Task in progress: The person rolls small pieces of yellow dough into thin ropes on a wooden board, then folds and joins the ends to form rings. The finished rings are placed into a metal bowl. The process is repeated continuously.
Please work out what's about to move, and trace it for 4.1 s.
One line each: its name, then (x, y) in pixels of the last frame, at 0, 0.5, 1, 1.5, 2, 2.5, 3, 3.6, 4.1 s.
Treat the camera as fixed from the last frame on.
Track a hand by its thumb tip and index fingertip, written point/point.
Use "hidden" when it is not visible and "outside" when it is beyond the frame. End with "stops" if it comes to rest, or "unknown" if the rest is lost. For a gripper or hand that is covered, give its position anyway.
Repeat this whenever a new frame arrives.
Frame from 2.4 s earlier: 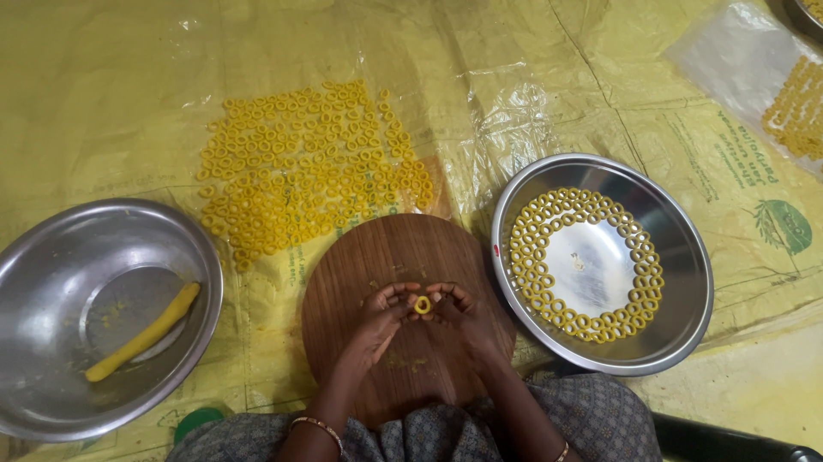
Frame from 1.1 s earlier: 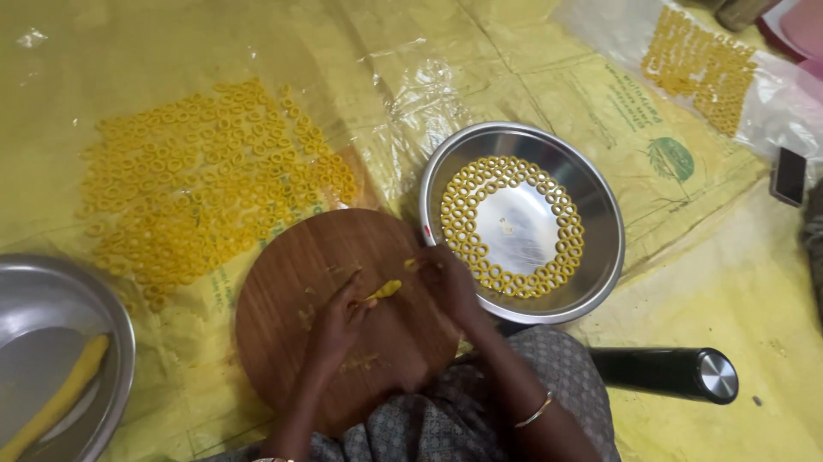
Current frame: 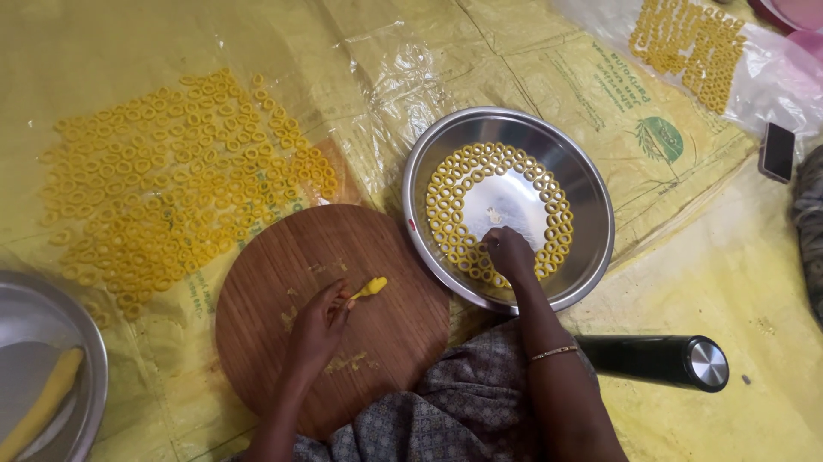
thin yellow dough rope: (370, 289) (370, 289) (352, 296) (311, 321) (307, 317) (304, 314) (313, 315) (314, 310) (319, 310)
left hand: (353, 303)/(346, 281) (350, 302)/(343, 280) (304, 291)/(302, 279) (259, 279)/(260, 267) (251, 283)/(254, 266) (256, 282)/(259, 267) (262, 282)/(264, 268) (265, 280)/(265, 268) (259, 285)/(263, 268)
right hand: (489, 242)/(485, 243) (490, 242)/(488, 241) (371, 299)/(360, 282) (320, 332)/(311, 304) (300, 325)/(290, 287) (309, 343)/(300, 304) (322, 351)/(313, 311) (325, 342)/(319, 302) (330, 343)/(323, 304)

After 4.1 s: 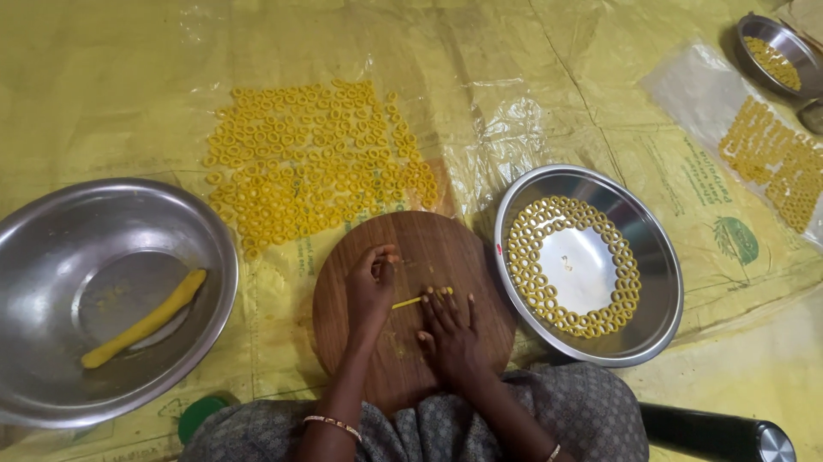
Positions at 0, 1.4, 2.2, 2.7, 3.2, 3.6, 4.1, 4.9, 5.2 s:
thin yellow dough rope: (415, 300) (414, 281) (419, 296) (418, 288) (421, 279) (445, 276) (447, 280) stops
left hand: (389, 258)/(393, 246) (389, 261)/(393, 250) (387, 265)/(391, 253) (387, 265)/(391, 254) (392, 265)/(391, 259) (402, 300)/(404, 284) (408, 304)/(410, 291) (431, 286)/(426, 290) (435, 286)/(433, 281)
right hand: (422, 330)/(426, 294) (424, 290)/(431, 256) (435, 315)/(442, 280) (438, 302)/(445, 267) (447, 279)/(448, 251) (474, 298)/(467, 286) (446, 311)/(439, 299) (446, 307)/(443, 300) (453, 298)/(448, 287)

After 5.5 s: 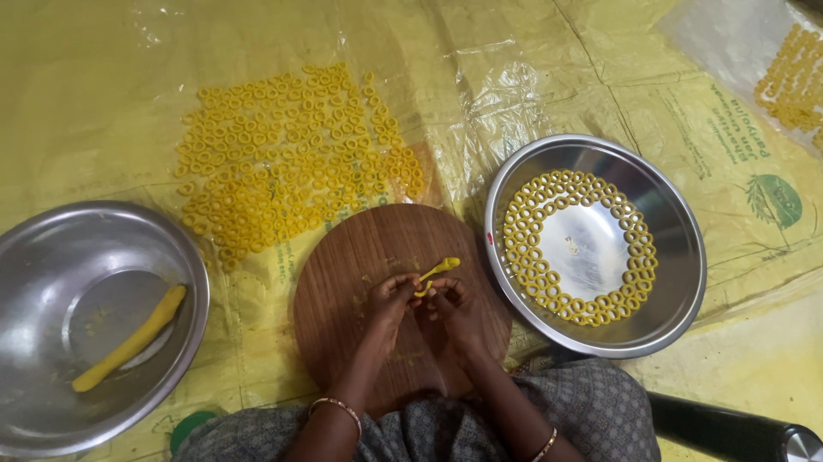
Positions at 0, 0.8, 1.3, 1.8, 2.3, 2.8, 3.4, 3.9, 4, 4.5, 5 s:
thin yellow dough rope: (437, 269) (437, 269) (441, 267) (447, 264) (450, 269) (452, 276) stops
small yellow dough ring: hidden hidden (419, 292) (412, 291) (404, 290) (397, 289) (411, 302) (412, 303) (411, 301) (411, 291) (411, 291)
left hand: (416, 280)/(419, 278) (417, 282)/(418, 281) (416, 285)/(414, 279) (416, 288)/(413, 283) (400, 286)/(397, 284) (394, 280)/(395, 278) (407, 292)/(407, 290) (406, 295)/(407, 285) (406, 295)/(407, 283) (401, 284)/(403, 277) (403, 283)/(405, 280)
right hand: (432, 294)/(430, 286) (431, 294)/(426, 285) (442, 284)/(438, 273) (423, 300)/(417, 280) (419, 302)/(417, 289) (415, 302)/(414, 292) (422, 294)/(416, 290) stops

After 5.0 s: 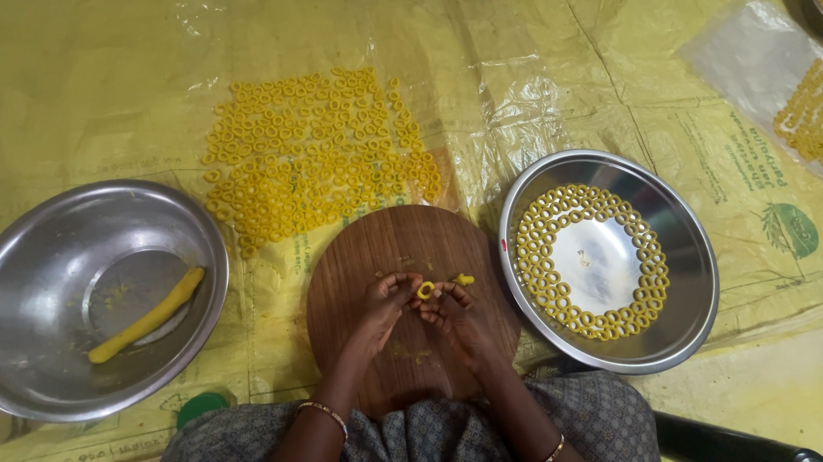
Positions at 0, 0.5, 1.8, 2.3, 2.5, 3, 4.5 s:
small yellow dough ring: (426, 290) (424, 292) (426, 296) (427, 299) (429, 300) (442, 293) hidden
left hand: (419, 282)/(421, 279) (421, 287)/(421, 283) (422, 290)/(422, 288) (422, 292)/(422, 289) (423, 296)/(420, 287) (430, 294)/(428, 281) (440, 292)/(441, 285)
right hand: (437, 292)/(430, 289) (434, 294)/(429, 290) (437, 294)/(430, 286) (437, 294)/(429, 287) (439, 294)/(431, 285) (448, 295)/(447, 291) (607, 298)/(607, 293)

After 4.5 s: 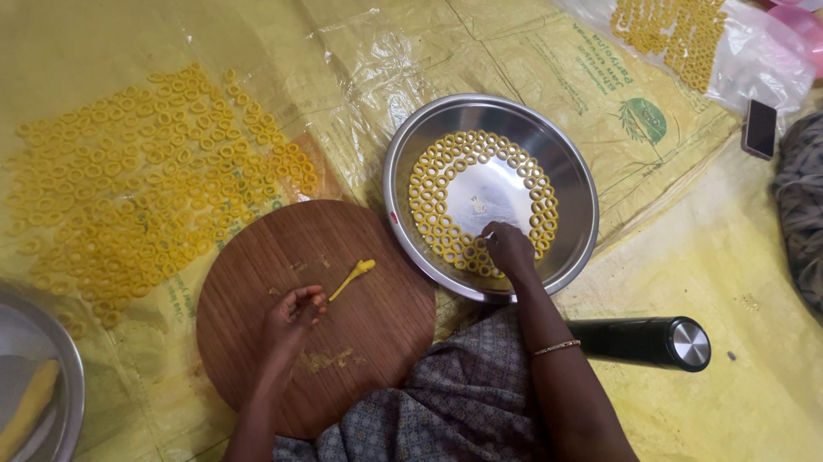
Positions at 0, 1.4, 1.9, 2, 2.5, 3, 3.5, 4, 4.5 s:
thin yellow dough rope: (354, 276) (331, 291) (299, 300) (303, 307) (312, 305) (316, 306) (300, 306) (310, 314) (315, 311)
left hand: (319, 297)/(321, 289) (276, 290)/(280, 282) (251, 284)/(255, 275) (246, 285)/(250, 276) (286, 325)/(282, 305) (277, 340)/(287, 309) (259, 326)/(263, 306) (251, 313)/(240, 290) (255, 304)/(245, 293)
right hand: (486, 241)/(485, 236) (336, 306)/(323, 292) (310, 323)/(294, 308) (309, 322)/(294, 310) (312, 326)/(303, 313) (318, 330)/(304, 308) (296, 344)/(291, 305) (306, 357)/(298, 317) (312, 353)/(303, 312)

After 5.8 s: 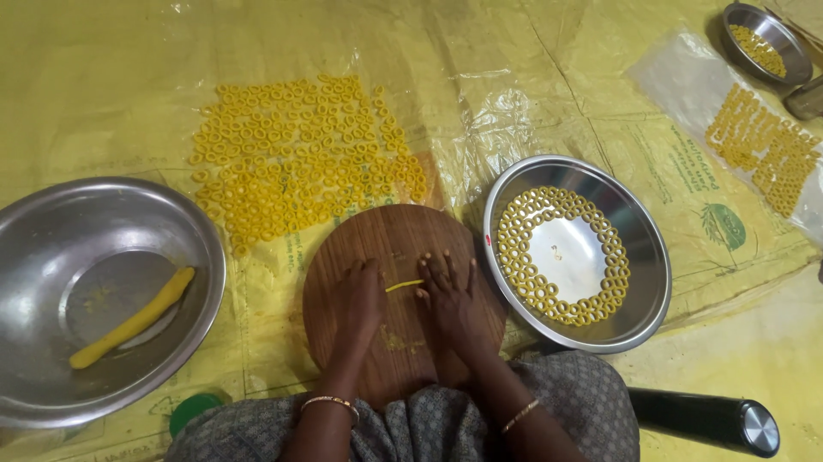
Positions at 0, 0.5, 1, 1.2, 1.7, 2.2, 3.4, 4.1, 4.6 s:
thin yellow dough rope: (408, 284) (403, 278) (407, 277) (409, 273) (410, 270) (413, 268) (437, 280) stops
left hand: (381, 274)/(375, 265) (379, 275)/(374, 268) (379, 278)/(375, 268) (379, 277)/(375, 268) (375, 280)/(374, 276) (373, 284)/(375, 276) (417, 285)/(415, 289) (419, 285)/(422, 284) (424, 283)/(422, 282)
right hand: (420, 291)/(422, 259) (416, 297)/(418, 262) (421, 295)/(425, 260) (420, 296)/(428, 260) (424, 286)/(430, 253) (431, 282)/(436, 249) (426, 304)/(426, 296) (441, 294)/(435, 290) (437, 290)/(434, 287)

